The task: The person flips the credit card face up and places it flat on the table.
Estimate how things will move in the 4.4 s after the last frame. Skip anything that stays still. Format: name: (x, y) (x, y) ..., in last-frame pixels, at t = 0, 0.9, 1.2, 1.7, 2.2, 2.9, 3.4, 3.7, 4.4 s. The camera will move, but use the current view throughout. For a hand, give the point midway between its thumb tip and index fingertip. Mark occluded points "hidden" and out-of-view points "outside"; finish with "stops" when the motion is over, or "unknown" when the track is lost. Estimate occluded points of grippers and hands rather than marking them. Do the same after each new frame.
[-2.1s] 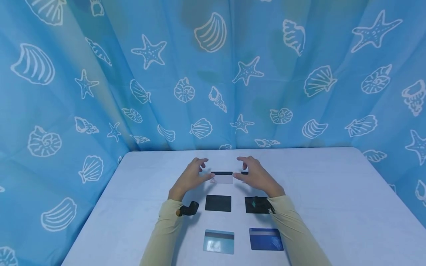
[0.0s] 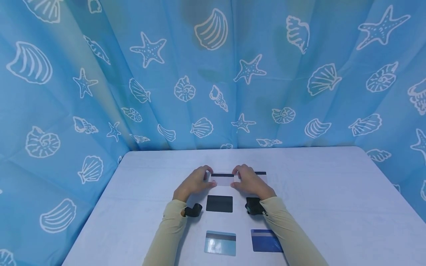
left hand: (218, 177) (218, 177) (218, 176) (219, 176) (219, 175) (224, 173) (228, 173) stops

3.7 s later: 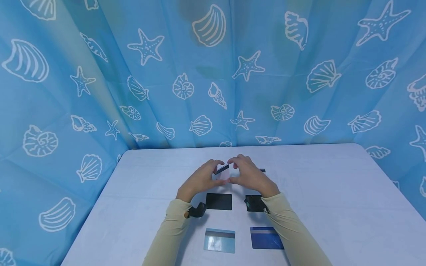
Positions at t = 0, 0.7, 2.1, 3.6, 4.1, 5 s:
left hand: (228, 171) (230, 171) (228, 170) (228, 168) (225, 166) (221, 166)

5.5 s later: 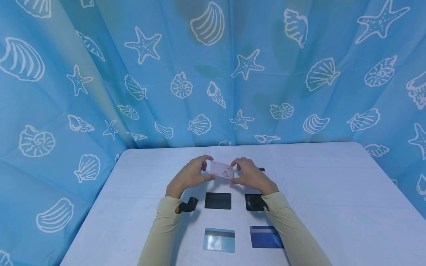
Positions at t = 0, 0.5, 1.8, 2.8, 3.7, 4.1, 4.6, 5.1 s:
left hand: (218, 167) (217, 169) (217, 172) (217, 175) (217, 176) (217, 176) (216, 174) (215, 167)

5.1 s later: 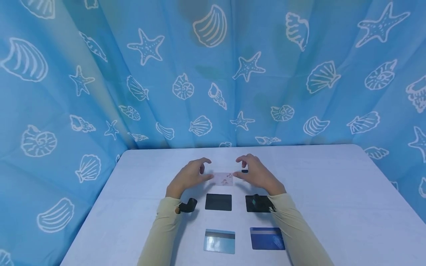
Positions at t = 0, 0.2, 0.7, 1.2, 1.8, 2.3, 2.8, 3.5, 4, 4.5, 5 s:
left hand: (216, 168) (218, 166) (228, 165) (237, 168) (245, 171) (246, 172) stops
right hand: (238, 167) (241, 162) (259, 161) (264, 166) (264, 171) stops

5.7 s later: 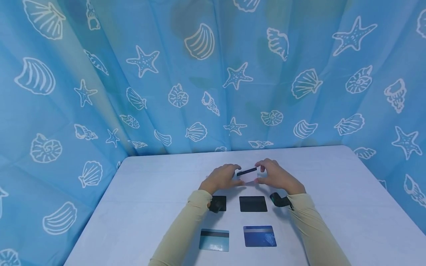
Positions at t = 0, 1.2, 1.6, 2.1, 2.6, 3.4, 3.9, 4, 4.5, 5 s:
left hand: (245, 174) (252, 173) (253, 172) (252, 171) (251, 171) (253, 172) (254, 172) (254, 171) (254, 171) (251, 168)
right hand: (256, 172) (254, 170) (253, 170) (253, 171) (254, 173) (252, 177) stops

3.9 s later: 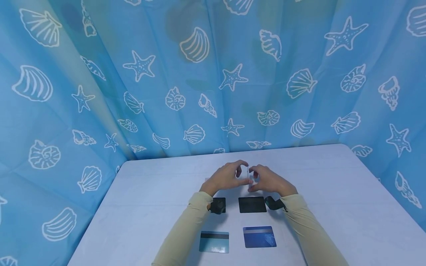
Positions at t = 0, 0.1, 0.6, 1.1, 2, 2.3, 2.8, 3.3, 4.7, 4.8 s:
left hand: (252, 172) (252, 172) (252, 172) (249, 168) (245, 170) (244, 172) (243, 174) (242, 177) stops

